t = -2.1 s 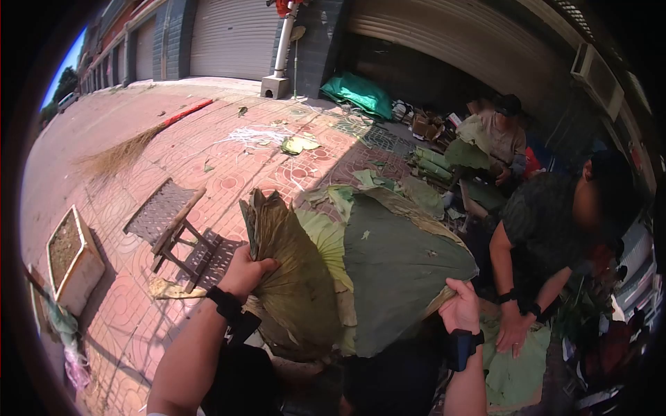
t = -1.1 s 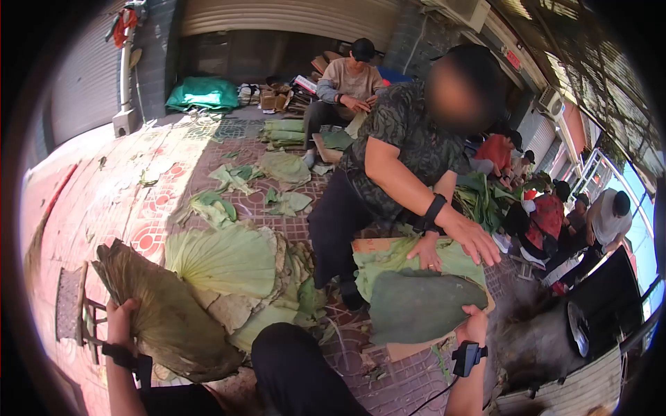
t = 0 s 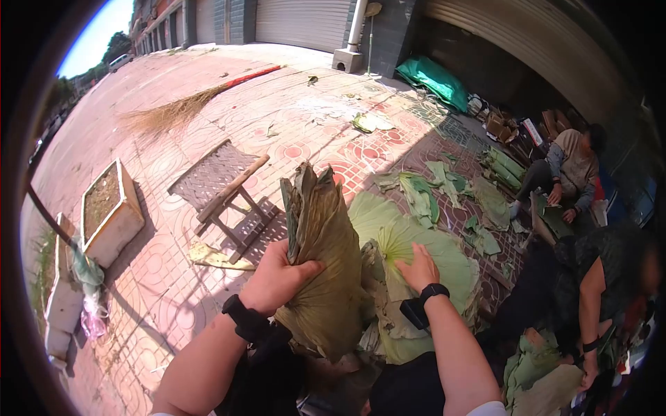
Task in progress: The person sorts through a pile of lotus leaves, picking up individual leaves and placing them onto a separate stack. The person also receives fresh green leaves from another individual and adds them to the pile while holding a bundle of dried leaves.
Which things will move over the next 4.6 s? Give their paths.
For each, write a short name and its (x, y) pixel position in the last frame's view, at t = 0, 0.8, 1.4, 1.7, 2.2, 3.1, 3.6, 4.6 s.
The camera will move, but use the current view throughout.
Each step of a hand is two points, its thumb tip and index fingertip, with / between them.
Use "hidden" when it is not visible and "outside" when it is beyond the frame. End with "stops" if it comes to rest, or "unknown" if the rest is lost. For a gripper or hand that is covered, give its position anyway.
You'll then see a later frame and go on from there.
bundle of dried brown lotus leaves: (323, 265) (314, 269) (355, 288) (353, 290) (341, 282) (349, 289) (353, 283) (346, 288)
bright green lotus leaf: (429, 265) (436, 235) (510, 347) outside outside (539, 407) (545, 407) (545, 407)
left hand: (324, 266)/(326, 248) (317, 261)/(320, 243) (336, 261)/(337, 243) (336, 255)/(337, 243) (324, 245)/(327, 229) (342, 261)/(343, 251) (353, 255)/(356, 252) (372, 271)/(375, 275)
right hand: (398, 261)/(415, 242) (466, 238)/(462, 239) (560, 405)/(558, 391) unknown

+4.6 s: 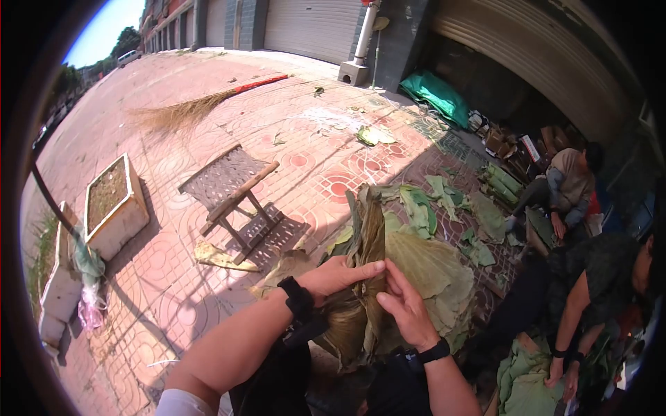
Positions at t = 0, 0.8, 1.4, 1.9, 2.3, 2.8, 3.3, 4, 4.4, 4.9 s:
bundle of dried brown lotus leaves: (356, 281) (363, 285) (381, 294) (380, 293) (384, 295) (361, 284) (319, 266) (257, 234) (245, 204) (246, 218)
green lotus leaf with small hole: hidden (448, 287) (536, 349) (555, 383) (558, 405) (564, 387) (526, 378) hidden hidden hidden
large dark green lotus leaf: (375, 225) (375, 225) (375, 225) (375, 225) (375, 225) (375, 225) (375, 225) (375, 225) (375, 225) (353, 220)
left hand: (380, 264)/(380, 271) (358, 265)/(361, 258) (365, 269)/(370, 262) (365, 271)/(368, 262) (364, 269)/(368, 263) (345, 263)/(347, 257) (299, 248)/(301, 247) (245, 231)/(245, 230) (239, 222)/(240, 222) (243, 231)/(243, 224)
right hand: (375, 299)/(389, 261) (467, 297)/(461, 285) (536, 370)/(548, 352) (556, 408)/(570, 393) (566, 407)/(574, 397) (567, 381)/(573, 379) (419, 278)/(421, 251) (340, 258)/(344, 238) (339, 265)/(349, 241) (339, 220)/(341, 226)

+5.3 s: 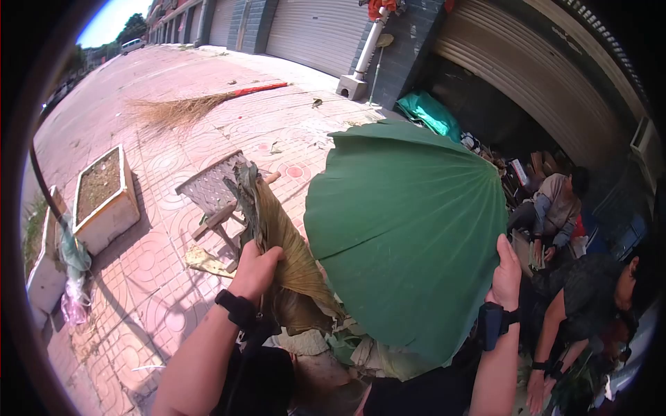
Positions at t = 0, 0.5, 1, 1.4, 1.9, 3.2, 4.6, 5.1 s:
bundle of dried brown lotus leaves: (286, 255) (354, 288) (357, 287) (351, 288) (346, 279) (372, 285) (372, 295) (337, 274)
large dark green lotus leaf: (406, 241) outside outside outside (515, 410) stops
folded gray-green lotus leaf: hidden hidden hidden hidden hidden (420, 284) outside (569, 386)
left hand: (281, 253)/(286, 246) (343, 261)/(344, 255) (341, 262)/(337, 253) (338, 263)/(330, 258) (337, 269)/(333, 261) (374, 298)/(380, 282) (352, 277)/(352, 271) (326, 274)/(331, 261)

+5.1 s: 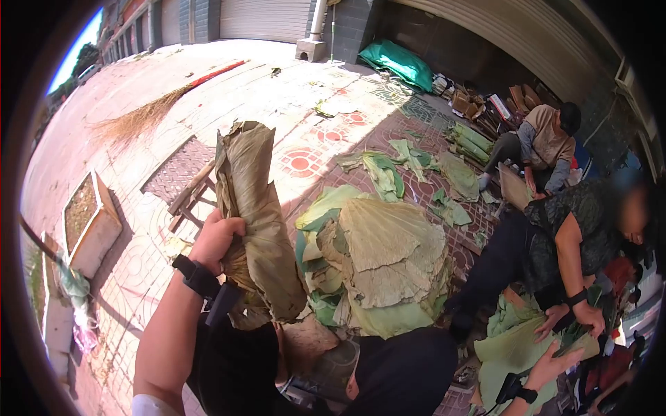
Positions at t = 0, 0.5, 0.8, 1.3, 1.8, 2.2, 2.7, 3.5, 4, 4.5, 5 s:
bundle of dried brown lotus leaves: (258, 227) (246, 218) (228, 217) (248, 222) (317, 239) (295, 255) (218, 238) (297, 263) (265, 265) (239, 257) (257, 255)
ragged dried lotus leaf: (395, 279) (395, 279) (395, 279) (425, 224) (334, 252) (297, 280) (229, 266) (292, 276) hidden hidden hidden
tan fan-shaped dried lotus leaf: (383, 234) (383, 234) (383, 234) (383, 234) (383, 234) (383, 234) (385, 229) (317, 216) (280, 255) (253, 243) (270, 233)
large green lotus leaf with pale underside: hidden hidden hidden (380, 300) (380, 300) (380, 300) (380, 300) (380, 300) (380, 300) (390, 245) (469, 227)
left hand: (244, 229)/(250, 215) (231, 227)/(236, 217) (219, 230)/(224, 219) (241, 235)/(248, 223) (318, 224)/(333, 223) (274, 238)/(279, 238) (192, 227)/(200, 229) (276, 226)/(305, 230) (231, 243)/(238, 247) (211, 238)/(215, 237) (233, 229)/(244, 228)
right hand: (561, 341)/(585, 346) (338, 255)/(368, 210) (341, 258)/(359, 217) (424, 237)/(432, 233) (347, 269)/(341, 220) (334, 231)/(329, 225) (371, 243)/(384, 230) (322, 284)/(314, 250) (301, 250)/(295, 253) (337, 245)/(352, 219) (530, 235)/(522, 227)

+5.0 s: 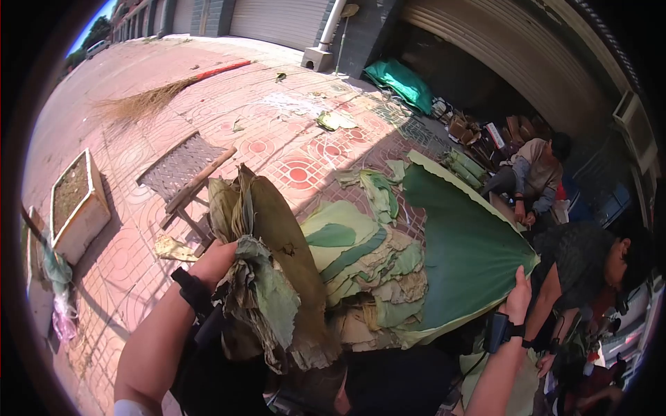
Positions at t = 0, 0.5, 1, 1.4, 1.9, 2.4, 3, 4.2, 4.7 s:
bundle of dried brown lotus leaves: (271, 270) (297, 273) (300, 273) (291, 272) (307, 281) (329, 286) (327, 278) (338, 300) (338, 292)
tan fan-shaped dried lotus leaf: (286, 250) (323, 261) (330, 268) (317, 267) (326, 270) (356, 282) hidden hidden hidden
large green lotus leaf with pale underside: (466, 255) (522, 403) outside (534, 399) (522, 393) (515, 373) stops
wrinkled green lotus leaf: hidden hidden hidden hidden hidden hidden (371, 264) (401, 318) (530, 342)
left hand: (249, 241)/(258, 241) (274, 233)/(279, 242) (280, 234)/(285, 244) (265, 233)/(271, 243) (287, 251)/(293, 250) (322, 276)/(326, 263) (349, 279)/(350, 265) (355, 282)/(352, 262) (319, 259)/(316, 247)
right hand: (523, 266)/(516, 259) outside unknown

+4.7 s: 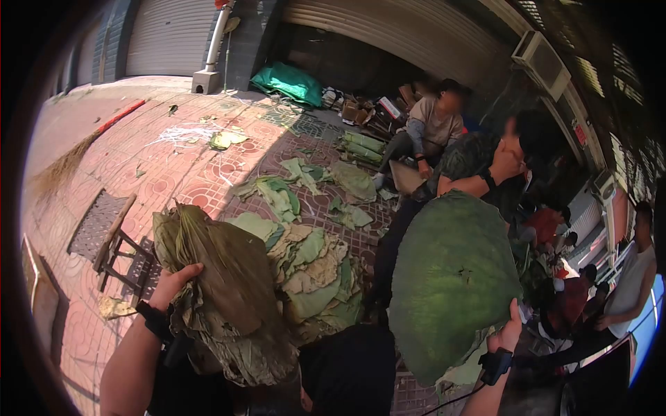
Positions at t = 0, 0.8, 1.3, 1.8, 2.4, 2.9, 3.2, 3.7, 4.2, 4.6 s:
bundle of dried brown lotus leaves: (227, 293) (219, 289) (186, 291) (163, 302) (167, 301) (163, 290) (157, 288) (164, 271) (193, 291) (189, 290)
wrinkled green lotus leaf: (454, 286) (474, 335) (473, 308) (473, 308) hidden hidden hidden hidden hidden hidden
folded yellow-brown lotus leaf: hidden (256, 258) (233, 275) (233, 275) (206, 253) (166, 255) (169, 282) (179, 273) (202, 280) (198, 279)
pale green lotus leaf with folded edge: (252, 226) (252, 226) (252, 226) (252, 226) (252, 226) (252, 226) (252, 226) (236, 234) (263, 252) (266, 253)
left hand: (198, 267)/(199, 259) (197, 267)/(194, 260) (152, 266)/(155, 262) (145, 282)/(144, 275) (151, 281)/(154, 273) (125, 247)/(156, 251) (148, 283)/(151, 277) (158, 273)/(161, 268) (172, 272)/(172, 267) (172, 269)/(172, 269)
right hand: (516, 299)/(507, 289) (517, 302)/(520, 298) (378, 224)/(381, 203) (239, 273)/(241, 238) (214, 247)/(218, 226) (179, 282)/(161, 259) (203, 241)/(205, 230) (254, 234)/(253, 231) (301, 286)/(306, 254) (307, 276)/(305, 268)

